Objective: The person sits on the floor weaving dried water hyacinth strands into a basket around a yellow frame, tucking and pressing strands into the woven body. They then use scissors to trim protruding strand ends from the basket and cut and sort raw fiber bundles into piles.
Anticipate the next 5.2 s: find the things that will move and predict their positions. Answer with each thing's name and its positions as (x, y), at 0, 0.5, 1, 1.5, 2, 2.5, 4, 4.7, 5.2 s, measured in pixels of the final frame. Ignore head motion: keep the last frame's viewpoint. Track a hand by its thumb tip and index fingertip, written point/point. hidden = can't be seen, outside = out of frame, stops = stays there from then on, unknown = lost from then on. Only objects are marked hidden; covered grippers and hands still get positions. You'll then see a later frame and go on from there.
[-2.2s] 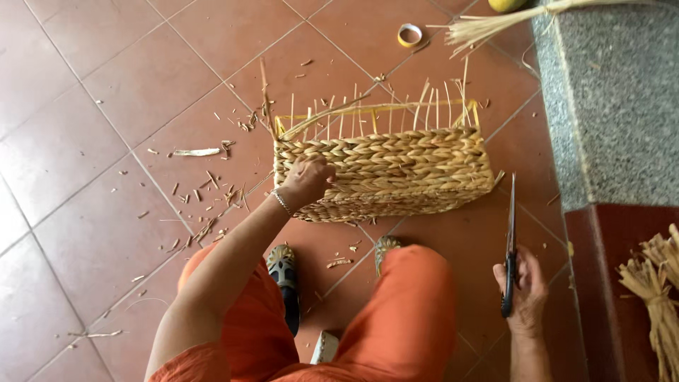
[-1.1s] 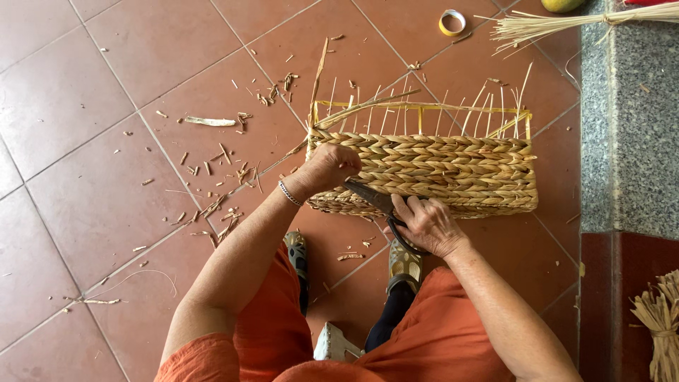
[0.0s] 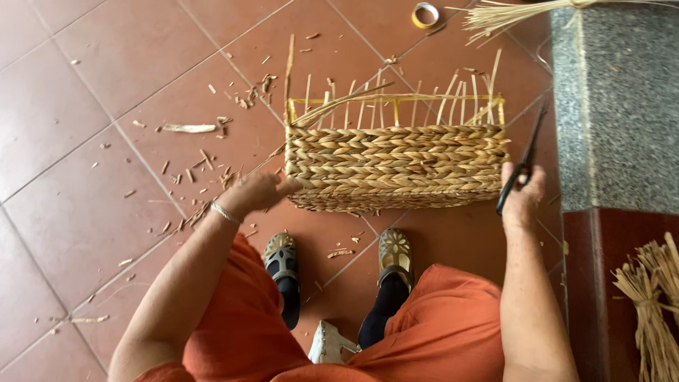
woven water hyacinth basket with yellow frame: (397, 157) (336, 150) (315, 149) stops
black-handled scissors: (524, 162) (446, 197) (397, 200) (389, 199) (383, 199) (418, 189) (348, 195) (343, 196) (342, 193)
left hand: (295, 188)/(283, 186) (239, 150)/(241, 146) (304, 154)/(310, 148) (326, 163)/(333, 154) (326, 165)/(333, 154) (305, 183)/(309, 183) (318, 163)/(315, 162) (315, 152)/(313, 149) (314, 164)/(311, 162)
right hand: (503, 160)/(524, 160) (437, 203)/(444, 194) (393, 225)/(408, 194) (400, 221)/(401, 191) (388, 219)/(392, 189) (408, 213)/(428, 183) (349, 218)/(357, 178) (344, 221)/(353, 177) (338, 212)/(347, 176)

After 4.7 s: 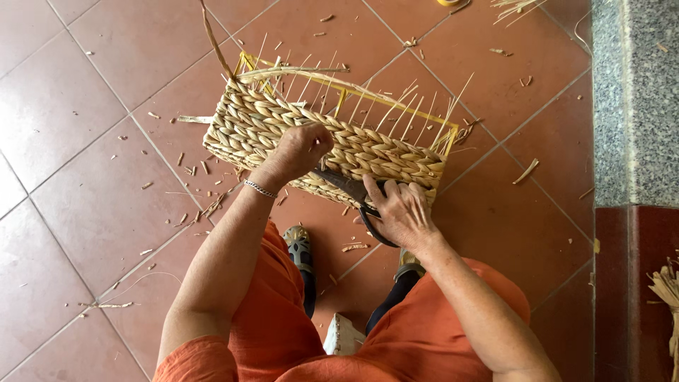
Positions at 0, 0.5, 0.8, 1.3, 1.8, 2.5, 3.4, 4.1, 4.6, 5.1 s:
black-handled scissors: (359, 193) (357, 190) (383, 184) (498, 192) (471, 219) (467, 199) (459, 209) (426, 192) (459, 186) (476, 174)
left hand: (329, 147)/(327, 143) (328, 159)/(325, 157) (315, 134)/(322, 128) (405, 171)/(411, 155) (424, 164)/(422, 162) (411, 133)/(408, 131) (392, 157)/(387, 161) (387, 155)/(385, 160) (357, 129)/(357, 127) (329, 149)/(339, 146)
right hand: (359, 219)/(369, 174) (352, 209)/(363, 172) (387, 203)/(396, 173) (481, 218)/(509, 188) (462, 244)/(486, 212) (455, 218)/(481, 190) (449, 234)/(472, 198) (420, 220)/(437, 180) (444, 207)/(468, 173) (458, 199)/(486, 170)

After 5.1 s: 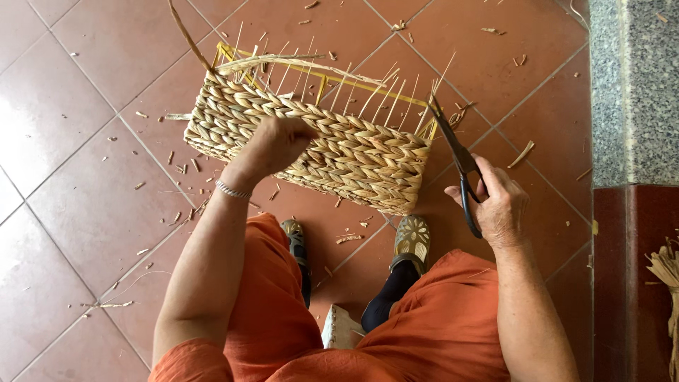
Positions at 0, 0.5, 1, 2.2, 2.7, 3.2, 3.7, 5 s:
woven water hyacinth basket with yellow frame: (310, 134) (311, 133) (309, 133) (314, 136) (315, 139) (307, 156) (297, 174) (309, 180)
black-handled scissors: (463, 160) (453, 164) (429, 175) (449, 153) (411, 168) (398, 201) (388, 230) (423, 215)
left hand: (312, 141)/(321, 137) (367, 147)/(366, 149) (373, 134)/(371, 137) (346, 147)/(348, 146) (370, 147)/(366, 121) (325, 111)/(328, 103) (319, 129)/(319, 132) (295, 113)/(295, 121)
right hand: (445, 187)/(473, 156) (439, 191)/(463, 159) (425, 203)/(442, 164) (433, 174)/(452, 151) (404, 191)/(420, 163) (391, 223)/(410, 194) (383, 249)/(401, 222) (403, 219)/(424, 204)

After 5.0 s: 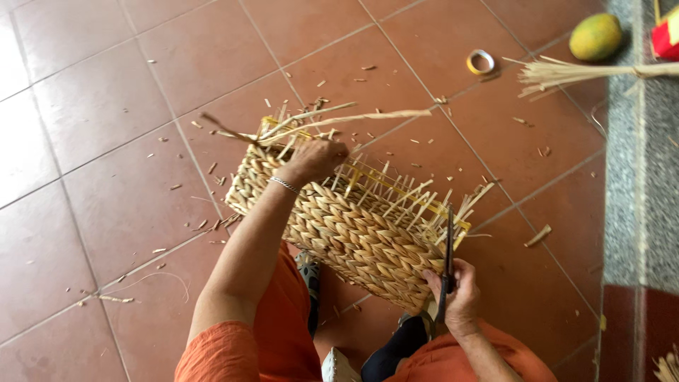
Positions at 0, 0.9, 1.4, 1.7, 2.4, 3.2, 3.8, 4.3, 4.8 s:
woven water hyacinth basket with yellow frame: (342, 218) (360, 206) (373, 176) (376, 172) (446, 180) (474, 191) (510, 196) (478, 172) (477, 173)
black-handled scissors: (447, 274) (456, 244) (491, 233) (496, 232) (575, 275) (590, 282) (571, 289) (512, 269) (610, 314)
left hand: (344, 155)/(341, 162) (284, 134)/(286, 124) (280, 152)/(266, 143) (286, 144)/(268, 138) (430, 244)/(440, 190) (453, 239)/(474, 203) (408, 160)/(409, 162) (391, 143)/(385, 125) (418, 200)/(415, 208)
right hand: (426, 273)/(450, 263) (439, 253)/(460, 246) (470, 237)/(487, 233) (478, 234)/(495, 232) (558, 250)/(580, 255) (581, 268)/(588, 267) (582, 257)/(586, 256) (527, 239)/(514, 229) (606, 325)/(588, 294)

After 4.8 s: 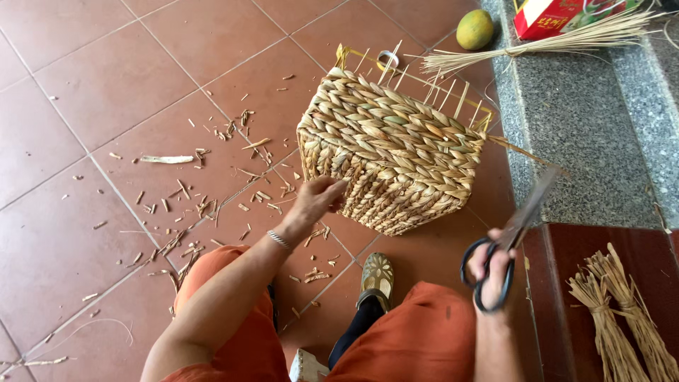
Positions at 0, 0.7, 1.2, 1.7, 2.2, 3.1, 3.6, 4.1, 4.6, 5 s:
woven water hyacinth basket with yellow frame: (390, 151) (391, 147) (391, 145) (391, 145) (390, 145) (390, 143) (389, 143) (376, 142) (388, 147) (448, 175)
black-handled scissors: (506, 241) (412, 238) (407, 232) (408, 234) (406, 234) (400, 229) (401, 235) (472, 238) (487, 209) (583, 260)
left hand: (342, 183)/(343, 191) (352, 182)/(353, 189) (350, 184)/(352, 189) (349, 184)/(352, 188) (349, 185)/(352, 188) (348, 185)/(351, 187) (342, 188)/(345, 190) (323, 188)/(320, 192) (315, 141)/(306, 120) (418, 245)/(443, 191)
right hand: (503, 250)/(490, 230) (426, 250)/(404, 244) (418, 237)/(398, 237) (419, 239)/(397, 237) (419, 240)/(396, 236) (412, 237)/(403, 244) (396, 247)/(392, 235) (450, 248)/(453, 231) (466, 201)/(487, 194) (564, 242)/(576, 243)

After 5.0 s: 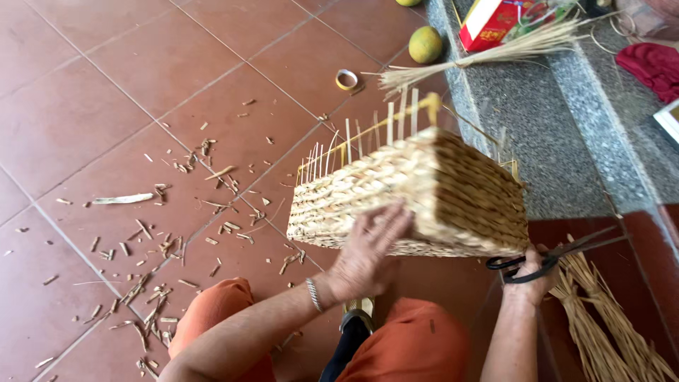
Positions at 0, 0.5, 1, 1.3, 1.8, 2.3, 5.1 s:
woven water hyacinth basket with yellow frame: (414, 189) (419, 216) (421, 217) (404, 187) (336, 142) (334, 113) hidden
black-handled scissors: (548, 258) (562, 278) (561, 278) (541, 250) (441, 183) (425, 144) hidden
left hand: (389, 266)/(406, 212) (416, 302)/(451, 264) (412, 297)/(446, 256) (378, 224)/(358, 175) (245, 140)/(251, 121) (239, 97)/(242, 87) outside
right hand: (529, 242)/(540, 242) (542, 262)/(554, 260) (544, 262)/(556, 263) (523, 233)/(530, 234) (418, 179)/(431, 173) (408, 149)/(417, 140) outside

